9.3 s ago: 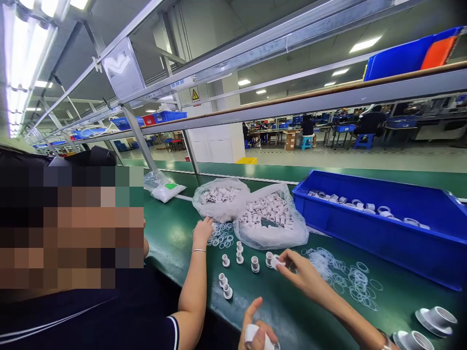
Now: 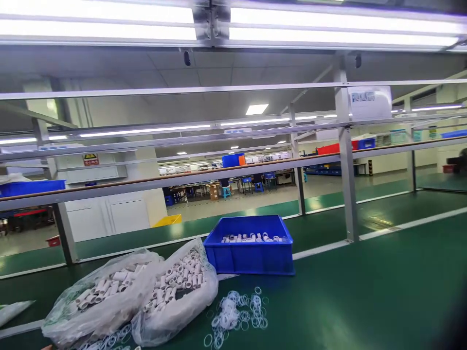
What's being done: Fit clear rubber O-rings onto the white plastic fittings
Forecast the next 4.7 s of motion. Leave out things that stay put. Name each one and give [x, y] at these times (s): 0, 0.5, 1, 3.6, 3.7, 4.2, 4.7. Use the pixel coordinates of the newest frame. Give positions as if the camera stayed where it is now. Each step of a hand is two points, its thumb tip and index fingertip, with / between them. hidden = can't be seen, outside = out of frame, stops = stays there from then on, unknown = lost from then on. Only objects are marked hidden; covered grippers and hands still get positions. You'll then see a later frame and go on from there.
white plastic fitting: hidden [233, 307] [248, 311] hidden hidden hidden hidden
white plastic fitting: hidden hidden hidden hidden hidden [182, 272] [227, 330]

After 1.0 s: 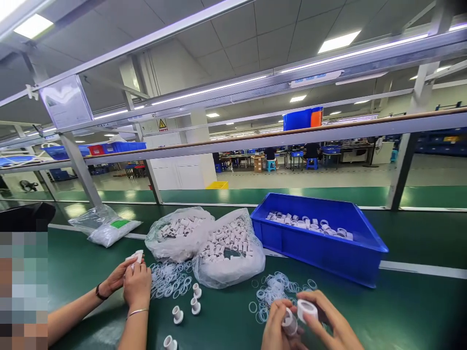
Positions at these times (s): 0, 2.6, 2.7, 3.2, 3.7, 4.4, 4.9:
white plastic fitting: hidden hidden hidden [231, 238] [276, 310] [294, 317] [289, 317]
right hand: [304, 311]/[295, 302] [305, 269]/[302, 269] [298, 283]/[296, 285] [298, 298]/[295, 303] [307, 288]/[301, 288] [296, 301]/[298, 310] [292, 309]/[300, 319]

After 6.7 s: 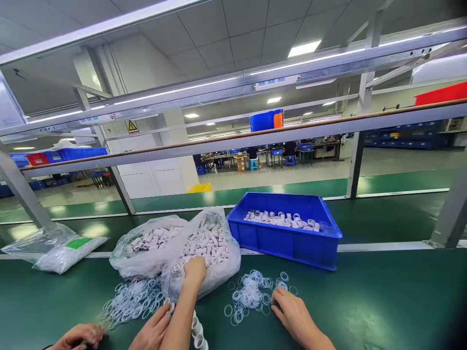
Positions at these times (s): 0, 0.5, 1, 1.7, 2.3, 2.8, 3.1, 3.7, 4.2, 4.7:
white plastic fitting: hidden [253, 303] [255, 320] [258, 321] [254, 344] [256, 349] [189, 311] hidden hidden [166, 338]
clear rubber O-ring: hidden hidden [271, 292] [261, 310] [258, 329] [259, 332] [194, 303] hidden hidden hidden
right hand: [278, 304]/[275, 307] [271, 301]/[269, 301] [269, 293]/[270, 299] [262, 310]/[267, 315] [260, 324]/[261, 334] [260, 335]/[255, 341] [263, 305]/[262, 313] [270, 303]/[267, 297] [274, 292]/[275, 296] [269, 291]/[270, 298]

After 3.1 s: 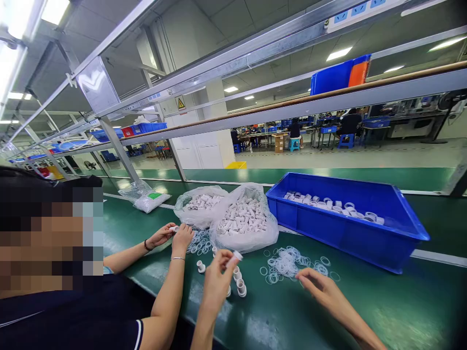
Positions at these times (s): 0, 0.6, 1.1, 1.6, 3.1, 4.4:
white plastic fitting: [235, 259] hidden hidden [216, 271] stops
white plastic fitting: hidden hidden hidden [299, 272] [203, 284] [206, 283]
left hand: [238, 258]/[235, 260] [232, 240]/[229, 239] [253, 221]/[251, 219] [303, 276]/[294, 268] [203, 277]/[205, 274] [296, 265]/[295, 262]
right hand: [301, 276]/[297, 282] [305, 277]/[302, 271] [312, 270]/[313, 273] [308, 267]/[308, 273] [321, 270]/[321, 270] [322, 266]/[322, 272]

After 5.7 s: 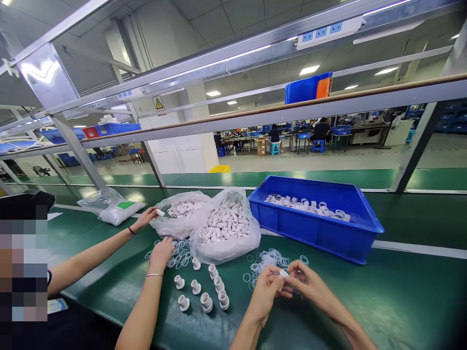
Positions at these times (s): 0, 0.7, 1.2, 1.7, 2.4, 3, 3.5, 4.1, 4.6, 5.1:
white plastic fitting: [283, 278] [250, 272] [230, 269] stops
white plastic fitting: hidden hidden hidden hidden [277, 278] [282, 294] [199, 266] [202, 273] stops
clear rubber O-ring: hidden hidden hidden [291, 269] [285, 279] [284, 285] hidden hidden hidden hidden
left hand: [284, 274]/[282, 273] [248, 263]/[247, 263] [232, 231]/[230, 234] unknown
right hand: [287, 274]/[288, 276] [288, 275]/[288, 280] [290, 280]/[290, 287] [291, 268]/[292, 275] [286, 278]/[289, 288] [285, 284]/[286, 294] [292, 268]/[292, 276] [294, 276]/[291, 268] [295, 277]/[294, 277] [295, 274]/[296, 274]

